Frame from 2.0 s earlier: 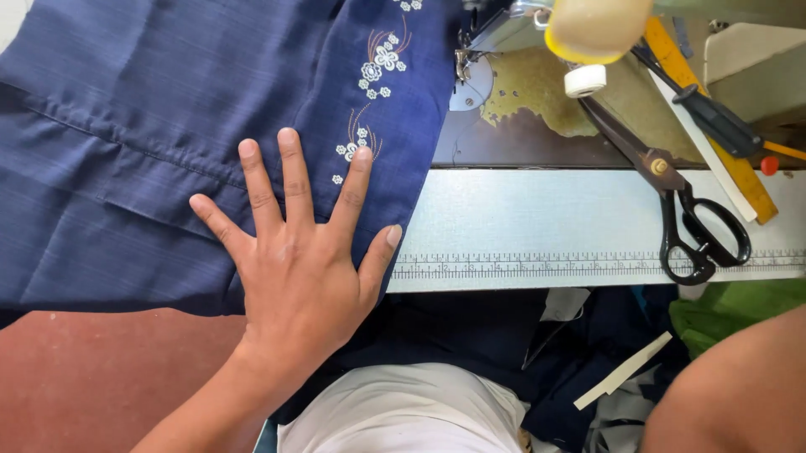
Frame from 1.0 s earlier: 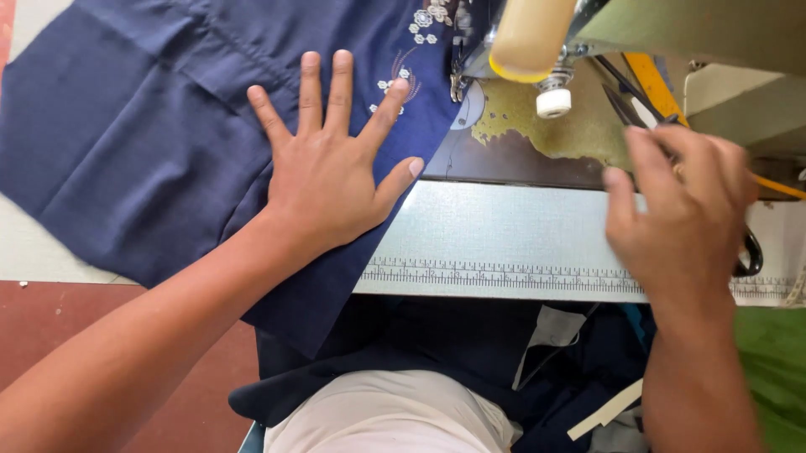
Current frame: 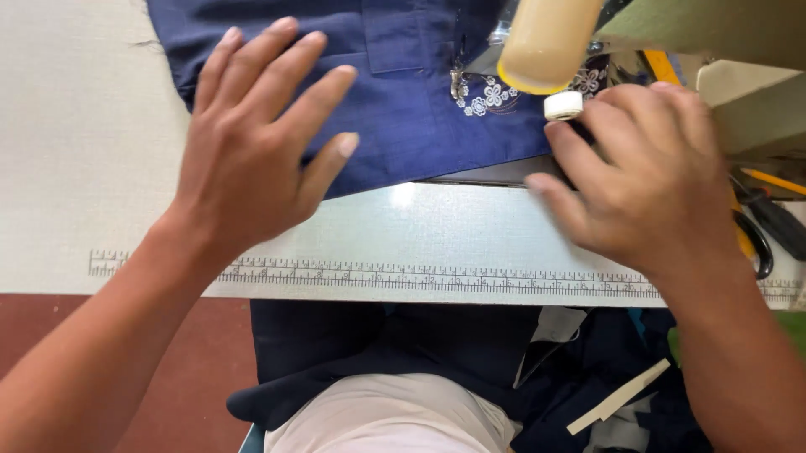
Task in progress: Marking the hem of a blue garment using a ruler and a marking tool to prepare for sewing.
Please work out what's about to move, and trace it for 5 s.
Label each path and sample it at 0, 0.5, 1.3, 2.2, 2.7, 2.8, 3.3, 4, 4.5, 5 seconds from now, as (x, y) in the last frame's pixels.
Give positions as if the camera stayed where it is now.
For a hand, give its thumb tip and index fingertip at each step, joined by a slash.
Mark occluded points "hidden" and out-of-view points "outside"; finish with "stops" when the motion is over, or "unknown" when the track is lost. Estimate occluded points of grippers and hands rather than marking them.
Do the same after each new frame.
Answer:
navy blue embroidered garment: (371, 69) (359, 69) (376, 71) (366, 59) (366, 57) (365, 60) (364, 28) outside outside outside
black-handled tailor's scissors: (749, 239) (675, 149) (710, 169) stops
left hand: (351, 131)/(348, 74) (311, 126)/(314, 40) (386, 128)/(404, 64) (439, 140)/(444, 58) unknown
right hand: (527, 167)/(560, 131) (678, 157)/(679, 131) (453, 234)/(450, 146) (453, 237)/(448, 152) (447, 245)/(438, 154) (447, 246)/(439, 155) (449, 252)/(436, 156) (458, 260)/(439, 158) (462, 213)/(449, 147) (469, 175)/(454, 127)

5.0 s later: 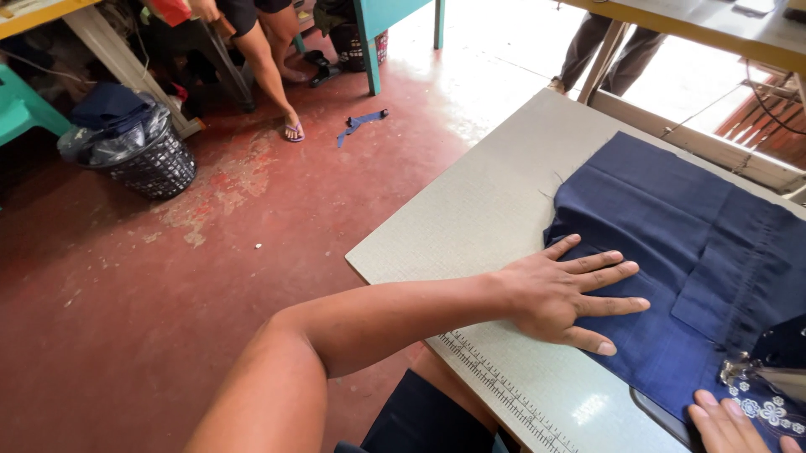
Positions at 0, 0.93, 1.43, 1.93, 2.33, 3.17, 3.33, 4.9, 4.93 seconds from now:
navy blue embroidered garment: (693, 264) (707, 269) (702, 270) (710, 282) (718, 292) (687, 335) (686, 338) (694, 361) (693, 361)
left hand: (612, 349)/(648, 303) (613, 342)/(649, 297) outside unknown
right hand: (687, 452)/(688, 403) outside/(689, 406) outside/(687, 399) unknown

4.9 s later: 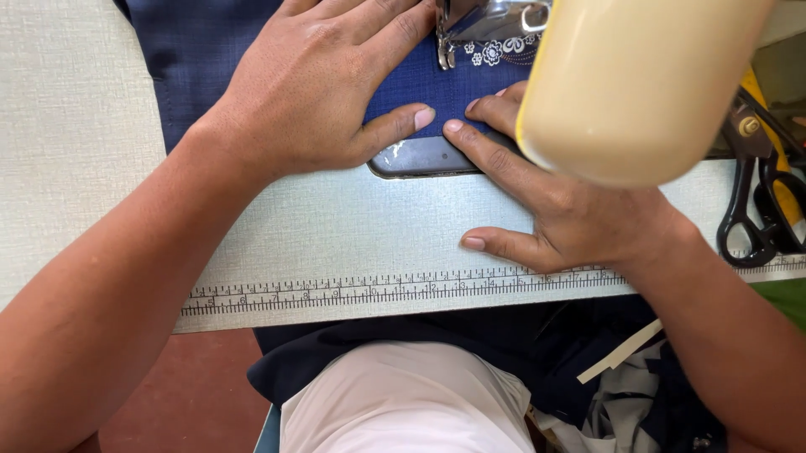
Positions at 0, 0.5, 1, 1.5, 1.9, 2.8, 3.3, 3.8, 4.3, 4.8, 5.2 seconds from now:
navy blue embroidered garment: (390, 69) (390, 67) (335, 32) (352, 54) (387, 71) (407, 88) (413, 95) (379, 36) outside outside outside
left hand: (430, 115)/(434, 13) (434, 112)/(431, 1) (185, 53)/(169, 25) (202, 114)/(182, 96) (332, 94)/(322, 56) unknown
right hand: (464, 239)/(453, 123) (457, 243)/(446, 124) (452, 246)/(438, 119) (446, 249)/(438, 126) (463, 247)/(462, 128) (456, 249)/(453, 128) (460, 261)/(456, 137) stops

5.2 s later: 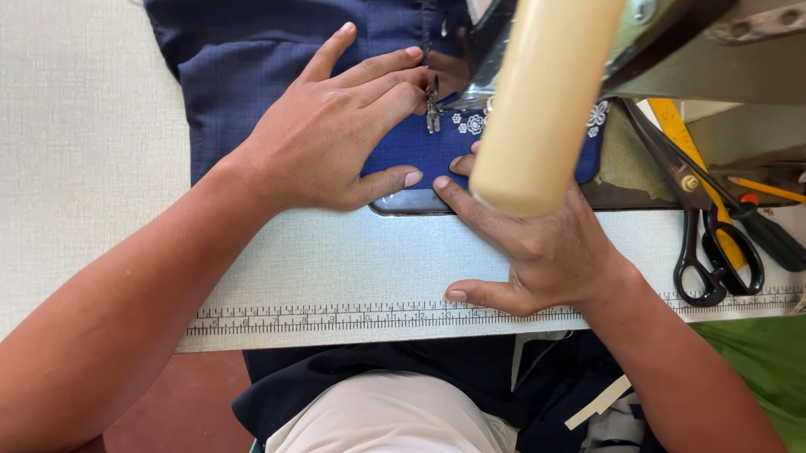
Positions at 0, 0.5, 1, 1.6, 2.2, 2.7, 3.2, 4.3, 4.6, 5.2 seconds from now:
navy blue embroidered garment: (365, 63) (369, 41) (372, 34) (374, 17) (336, 25) (331, 36) (111, 142) (89, 240) (81, 237) (82, 238)
black-handled tailor's scissors: (694, 191) (694, 191) (694, 191) (694, 191) (694, 191) (694, 191) (694, 191) (594, 295) (499, 272) (493, 264)
left hand: (417, 177)/(412, 114) (413, 173)/(403, 126) (413, 164)/(402, 114) (411, 142)/(431, 73) (408, 109)/(430, 27) (408, 110)/(429, 37) (325, 153)/(245, 69) (288, 230)/(263, 225) (276, 219)/(259, 239) (251, 229)/(245, 245)
right hand: (444, 293)/(440, 185) (447, 291)/(440, 186) (444, 278)/(439, 173) (444, 254)/(441, 145) unknown

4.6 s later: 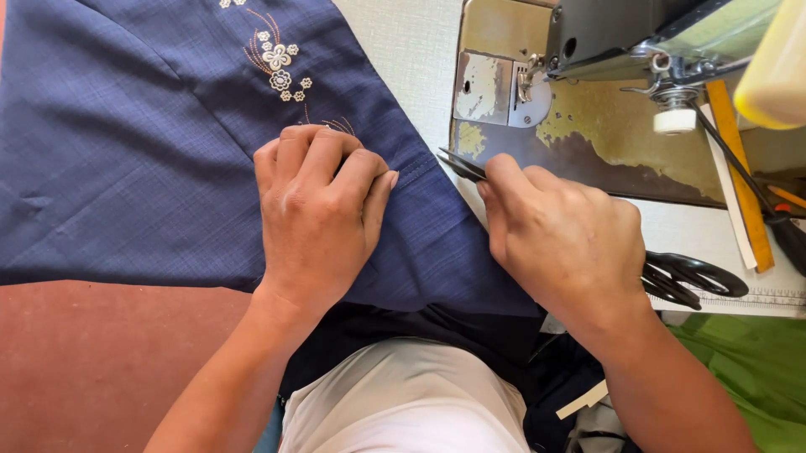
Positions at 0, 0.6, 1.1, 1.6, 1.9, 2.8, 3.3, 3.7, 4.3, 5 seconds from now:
navy blue embroidered garment: (214, 151) (222, 148) (210, 148) (212, 146) (215, 144) (231, 148) (285, 141) (254, 146) (264, 146) (270, 131)
black-handled tailor's scissors: (592, 239) (587, 231) (598, 230) (613, 226) (553, 238) (598, 286) (701, 365) (629, 271) (618, 241) (619, 243)
left hand: (389, 164)/(373, 180) (375, 167)/(366, 182) (371, 167)/(361, 180) (373, 164)/(366, 177) (376, 162)/(370, 175) (404, 176)/(477, 132) (450, 215)/(454, 191) (430, 223)/(425, 199) (445, 183)/(424, 197) (434, 188)/(422, 204)
right hand: (491, 184)/(515, 195) (481, 168)/(501, 186) (491, 171)/(518, 189) (496, 178)/(526, 197) (439, 218)/(468, 221) (493, 272)/(529, 229) (524, 373)/(588, 273) (534, 240)/(537, 241) (501, 220)/(538, 233) (508, 210)/(536, 235)

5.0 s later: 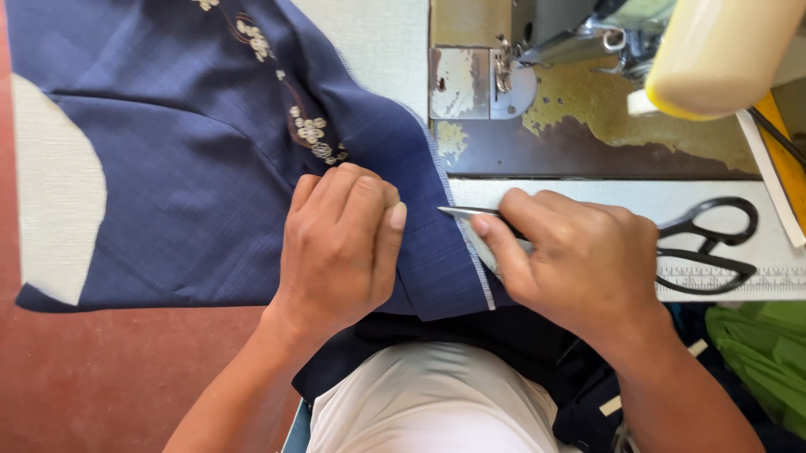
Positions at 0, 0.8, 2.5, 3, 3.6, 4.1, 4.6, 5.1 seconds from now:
navy blue embroidered garment: (239, 157) (253, 169) hidden (311, 144) (240, 130) (251, 155) (234, 164) (240, 166)
black-handled tailor's scissors: (602, 237) (710, 178) hidden (679, 179) (739, 177) (739, 184) (718, 179) (732, 228)
left hand: (390, 199)/(385, 215) (387, 422)/(392, 378) unknown
right hand: (488, 209)/(521, 232) (640, 152)/(658, 153) unknown

